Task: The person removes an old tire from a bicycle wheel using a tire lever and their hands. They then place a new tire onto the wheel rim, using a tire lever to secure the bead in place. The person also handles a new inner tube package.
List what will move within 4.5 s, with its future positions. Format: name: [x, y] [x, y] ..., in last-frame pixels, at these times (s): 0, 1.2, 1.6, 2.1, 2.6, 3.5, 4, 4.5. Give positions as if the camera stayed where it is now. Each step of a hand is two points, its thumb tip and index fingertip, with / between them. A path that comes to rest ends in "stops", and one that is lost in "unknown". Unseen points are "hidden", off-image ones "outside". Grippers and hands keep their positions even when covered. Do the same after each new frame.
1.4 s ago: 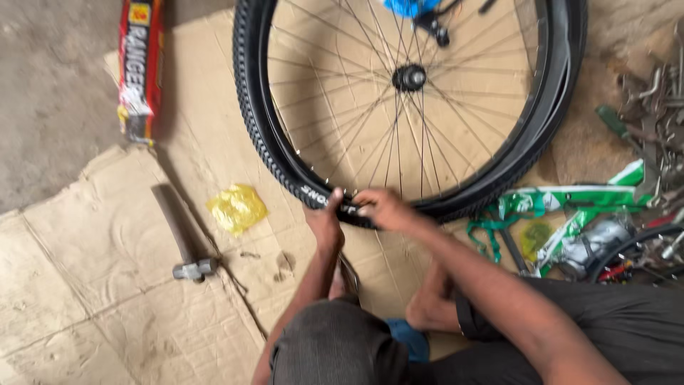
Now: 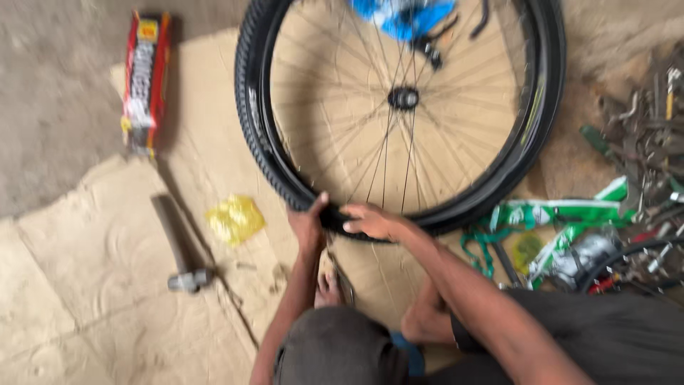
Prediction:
left hand: [322, 196]/[304, 191] [297, 178]/[292, 169] [304, 175]/[284, 170] [321, 191]/[299, 186] [294, 167]/[282, 157] [348, 238]/[348, 209] [316, 195]/[288, 187] [309, 180]/[296, 180]
right hand: [351, 226]/[342, 215] [314, 200]/[315, 201] [313, 204]/[318, 192] [346, 222]/[338, 209] [314, 198]/[314, 177] [379, 221]/[372, 218] [355, 223]/[355, 215] [319, 202]/[329, 199]

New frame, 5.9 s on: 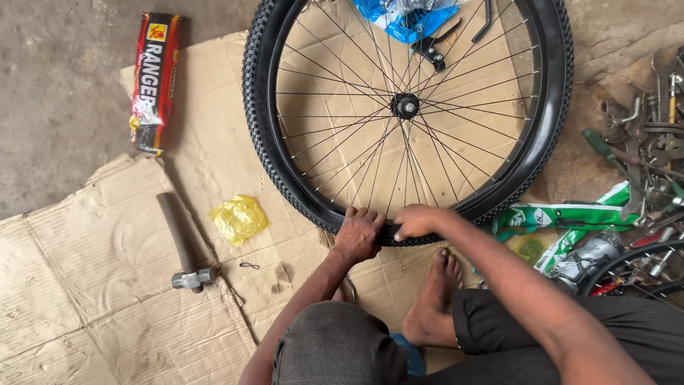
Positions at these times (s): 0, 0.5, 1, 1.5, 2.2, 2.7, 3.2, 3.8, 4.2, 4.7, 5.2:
bicycle wheel with black knobby tire: [405, 106] [398, 100] [400, 101] [400, 97] [544, 91] [564, 167] [572, 184] [578, 178] [553, 177] [597, 197] [579, 181]
metal tire lever: [351, 289] [351, 289] [351, 289] [351, 289] [351, 289] [351, 289] [351, 289] [351, 289] [351, 289] [335, 270] [320, 252]
left hand: [379, 251]/[380, 224] [327, 219]/[323, 190] [328, 220]/[334, 203] [296, 152]/[271, 160] [379, 54]/[332, 5] [400, 192]/[380, 144] [392, 228]/[391, 165] [422, 182]/[395, 139] [388, 198]/[357, 161] [398, 192]/[372, 148] [381, 182]/[350, 145]
right hand: [402, 239]/[401, 232] [328, 205]/[327, 198] [371, 231]/[369, 222] [336, 212]/[330, 203] [359, 146]/[346, 115] [358, 183]/[336, 151] [347, 208]/[346, 180] [356, 199]/[370, 171] [338, 217]/[328, 203] [327, 261]/[330, 253] [330, 259]/[323, 259]

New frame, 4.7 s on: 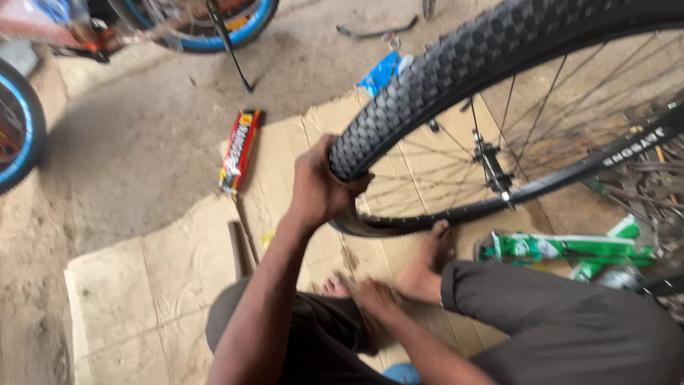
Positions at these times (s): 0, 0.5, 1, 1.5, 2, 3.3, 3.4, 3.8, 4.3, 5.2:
bicycle wheel with black knobby tire: [492, 168] [484, 162] [485, 165] [485, 160] [484, 160] [490, 165] [499, 166] [496, 167] [502, 152] [511, 159]
metal tire lever: [353, 287] [342, 272] [380, 194] [381, 194] [353, 212] [339, 221] [337, 216] [357, 214] [380, 213] [381, 225]
left hand: [368, 174]/[350, 147] [360, 171]/[340, 149] [360, 171]/[339, 144] [357, 171]/[338, 142] [357, 172]/[340, 138] [367, 173]/[356, 145] [374, 174]/[358, 137] [368, 175]/[345, 152] [370, 180]/[343, 167] [381, 189]/[355, 173]
right hand: [350, 286]/[353, 280] [350, 277]/[345, 278] [383, 208]/[367, 195] [388, 196]/[373, 195] [347, 217]/[347, 223] [331, 232]/[330, 240] [321, 219]/[316, 226] [361, 224]/[363, 227] [378, 225]/[380, 224] [394, 235]/[393, 230]

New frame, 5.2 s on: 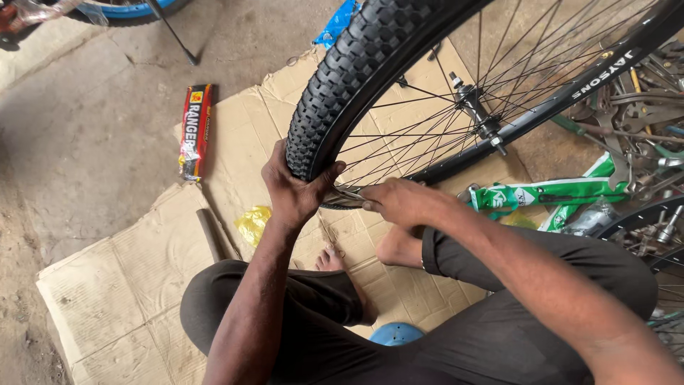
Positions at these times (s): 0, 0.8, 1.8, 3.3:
bicycle wheel with black knobby tire: [476, 112] [502, 169] [504, 127] [508, 126]
metal tire lever: [353, 197] [328, 183] hidden [340, 230]
left hand: [341, 162]/[312, 148] [364, 160]/[343, 129] [379, 140]/[334, 108] [385, 125]/[336, 94]
right hand: [366, 205]/[366, 200] [313, 185]/[317, 192] [378, 223]/[384, 220] [344, 236]/[349, 223]

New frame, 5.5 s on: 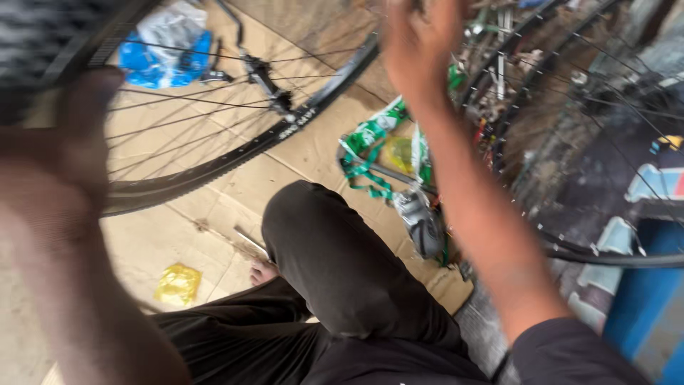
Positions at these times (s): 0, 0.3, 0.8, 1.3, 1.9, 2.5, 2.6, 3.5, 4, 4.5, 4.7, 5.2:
bicycle wheel with black knobby tire: [267, 86] [263, 102] [196, 132] [243, 234] [286, 224] [286, 224] [286, 224] [286, 224] [253, 147] [223, 108] [226, 102] [231, 108]
yellow plastic sprocket wrapper: [399, 152] [396, 153] [412, 138] [303, 302] [288, 280] [309, 272] [305, 269] [254, 261] stops
metal freewheel sprocket: hidden hidden hidden [305, 292] [309, 278] [312, 267] [306, 263] [315, 210] [320, 180] [300, 126] [306, 122] [295, 125]
left hand: [99, 129]/[68, 103] [100, 124]/outside [124, 126]/outside [247, 295]/[174, 315] [258, 273]/[277, 253] [281, 253]/[293, 248] [274, 256]/[283, 248] outside [213, 198]/[113, 207] [186, 132]/[86, 148] [196, 135]/[82, 142] [216, 128]/[110, 143]
right hand: [414, 29]/[430, 24] [403, 158]/[397, 132] [409, 135]/[412, 122] [312, 274]/[299, 270] [306, 284]/[303, 275] [305, 243]/[309, 244] [303, 249]/[310, 244] [336, 241]/[320, 253] [329, 177]/[320, 169] [310, 112]/[299, 109] [308, 126]/[308, 106] [304, 131]/[318, 109]

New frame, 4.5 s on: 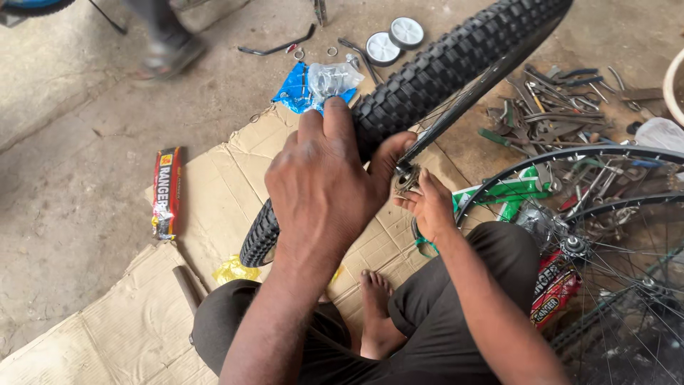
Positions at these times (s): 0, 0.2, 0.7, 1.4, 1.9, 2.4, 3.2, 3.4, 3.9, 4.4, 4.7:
bicycle wheel with black knobby tire: [393, 139] [400, 135] [399, 141] [379, 159] [356, 158] [357, 161] [352, 158] [354, 158] [353, 152] [354, 155] [366, 155]
metal freewheel sprocket: [407, 181] [414, 179] [403, 178] [388, 177] [373, 185] [374, 185] [371, 181] [372, 181] [372, 178] [376, 176] [385, 175]
left hand: [411, 138]/[338, 125] [421, 141]/[346, 120] [434, 142]/[358, 127] [361, 202]/[358, 179] [344, 193]/[340, 191] [346, 195]/[342, 195] [339, 192]/[335, 193] [345, 191]/[338, 191] [350, 192]/[341, 191] [346, 190]/[341, 188] [355, 186]/[353, 175]
right hand: [422, 172]/[411, 167] [417, 182]/[420, 168] [409, 185]/[427, 173] [423, 174]/[402, 183] [403, 193]/[375, 195] [406, 195]/[383, 194] [354, 192]/[374, 177] [359, 191]/[388, 173] [373, 178]/[381, 169] [375, 175]/[378, 168] [383, 172]/[386, 166]

